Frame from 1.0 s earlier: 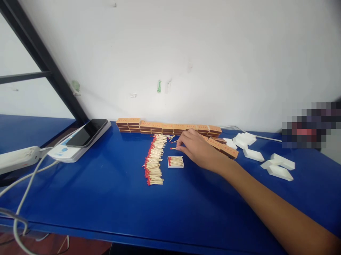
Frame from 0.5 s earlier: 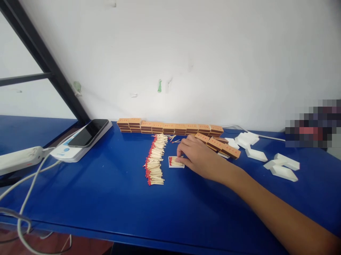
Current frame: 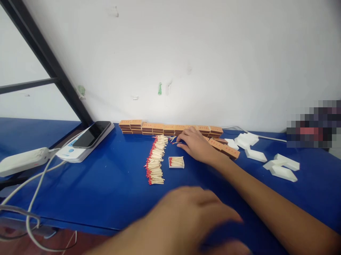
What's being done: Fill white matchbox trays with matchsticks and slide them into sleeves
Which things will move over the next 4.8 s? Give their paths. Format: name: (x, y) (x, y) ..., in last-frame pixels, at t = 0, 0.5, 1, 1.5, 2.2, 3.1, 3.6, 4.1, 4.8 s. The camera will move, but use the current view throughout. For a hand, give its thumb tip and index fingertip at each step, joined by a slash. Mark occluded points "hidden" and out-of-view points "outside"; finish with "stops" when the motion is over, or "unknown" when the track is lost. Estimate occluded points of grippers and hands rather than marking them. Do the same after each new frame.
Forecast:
red-tipped matchstick: (176, 142) (179, 146) (178, 148) (175, 156) hidden hidden hidden hidden hidden
left hand: (231, 230)/(233, 208) (177, 172)/(174, 153) (174, 169)/(170, 160) (173, 167)/(170, 157) (173, 167)/(169, 159) (175, 165)/(173, 160) (175, 164)/(174, 159) (175, 161)/(174, 159) (175, 161)/(174, 158)
right hand: (178, 143)/(178, 144) (181, 142)/(183, 146) (179, 146)/(182, 147) (178, 153)/(182, 158) (179, 153)/(181, 156) (179, 154)/(180, 156) (179, 156)/(180, 158) (178, 155)/(179, 158) (181, 153)/(181, 155)

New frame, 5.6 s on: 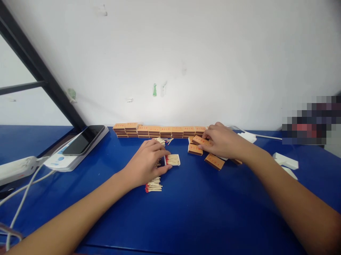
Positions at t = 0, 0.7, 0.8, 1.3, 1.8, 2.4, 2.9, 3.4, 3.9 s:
white matchbox tray: (173, 160) (170, 152) (170, 151) (169, 153) hidden hidden hidden hidden hidden
orange matchbox sleeve: (200, 141) (184, 152) (183, 151) (178, 152) (172, 155) (145, 126) (141, 126) stops
left hand: (171, 167)/(171, 156) (168, 158)/(167, 149) (169, 158)/(168, 149) (171, 163)/(170, 148) (173, 168)/(172, 147) (171, 159)/(169, 158) (171, 161)/(171, 161) (166, 154)/(169, 149) (163, 150)/(166, 145)
right hand: (199, 144)/(206, 144) (189, 158)/(188, 152) (188, 157)/(186, 151) (183, 159)/(179, 149) (177, 161)/(171, 150) (147, 130)/(146, 121) (161, 125)/(161, 123) (235, 137)/(232, 137) (238, 146)/(235, 140)

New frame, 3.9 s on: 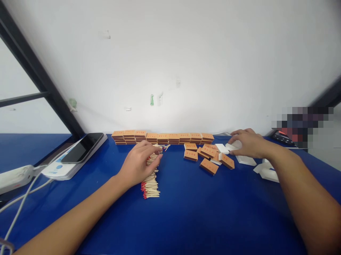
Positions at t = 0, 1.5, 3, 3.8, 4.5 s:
white matchbox tray: (232, 147) (168, 170) (170, 169) (164, 157) (164, 159)
small bunch of matchsticks: hidden (175, 156) (174, 157) (171, 166) (151, 202)
left hand: (161, 156)/(163, 151) (164, 170)/(165, 159) (167, 177)/(167, 167) (163, 164)/(159, 156) (163, 165)/(159, 158)
right hand: (231, 151)/(229, 145) (180, 154)/(180, 157) (180, 158)/(180, 161) (176, 166)/(178, 171) (157, 201)/(158, 200)

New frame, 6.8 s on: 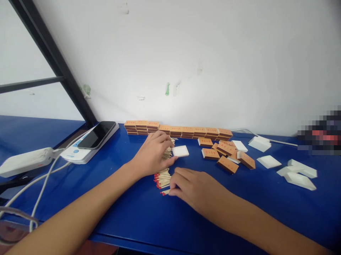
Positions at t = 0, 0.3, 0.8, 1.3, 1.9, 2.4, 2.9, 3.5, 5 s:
small bunch of matchsticks: (166, 192) (189, 151) (184, 157) (183, 154) (182, 155) hidden hidden hidden hidden
small bunch of matchsticks: hidden (167, 190) (167, 190) (167, 190) (168, 190) (182, 155) hidden hidden hidden
right hand: (168, 189)/(176, 189) (191, 151)/(196, 153) (187, 154)/(191, 155) (173, 191)/(172, 189) (174, 185)/(177, 189) (188, 155)/(189, 157) (171, 185)/(172, 187) stops

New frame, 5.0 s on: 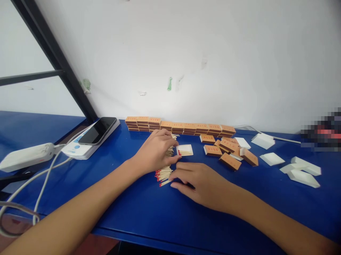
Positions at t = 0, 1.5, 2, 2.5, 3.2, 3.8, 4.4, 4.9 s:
small bunch of matchsticks: (166, 183) hidden (185, 151) (185, 152) hidden hidden hidden hidden
small bunch of matchsticks: hidden hidden hidden (167, 181) (184, 153) hidden hidden hidden
small bunch of matchsticks: hidden hidden hidden hidden hidden (165, 184) (186, 150) hidden
right hand: (175, 182)/(173, 184) (181, 166)/(180, 168) (173, 180)/(169, 181) (177, 176)/(178, 179) (187, 155)/(188, 157) (172, 181)/(172, 184) (193, 150)/(194, 153) (175, 176)/(172, 178)

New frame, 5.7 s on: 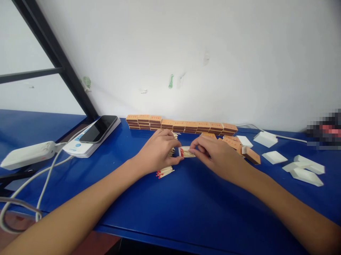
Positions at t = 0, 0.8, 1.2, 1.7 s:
small bunch of matchsticks: hidden (166, 182) (176, 165) (187, 150)
right hand: (192, 150)/(193, 153) (174, 178)/(175, 183) (185, 162)/(187, 167) (190, 150)/(193, 152)

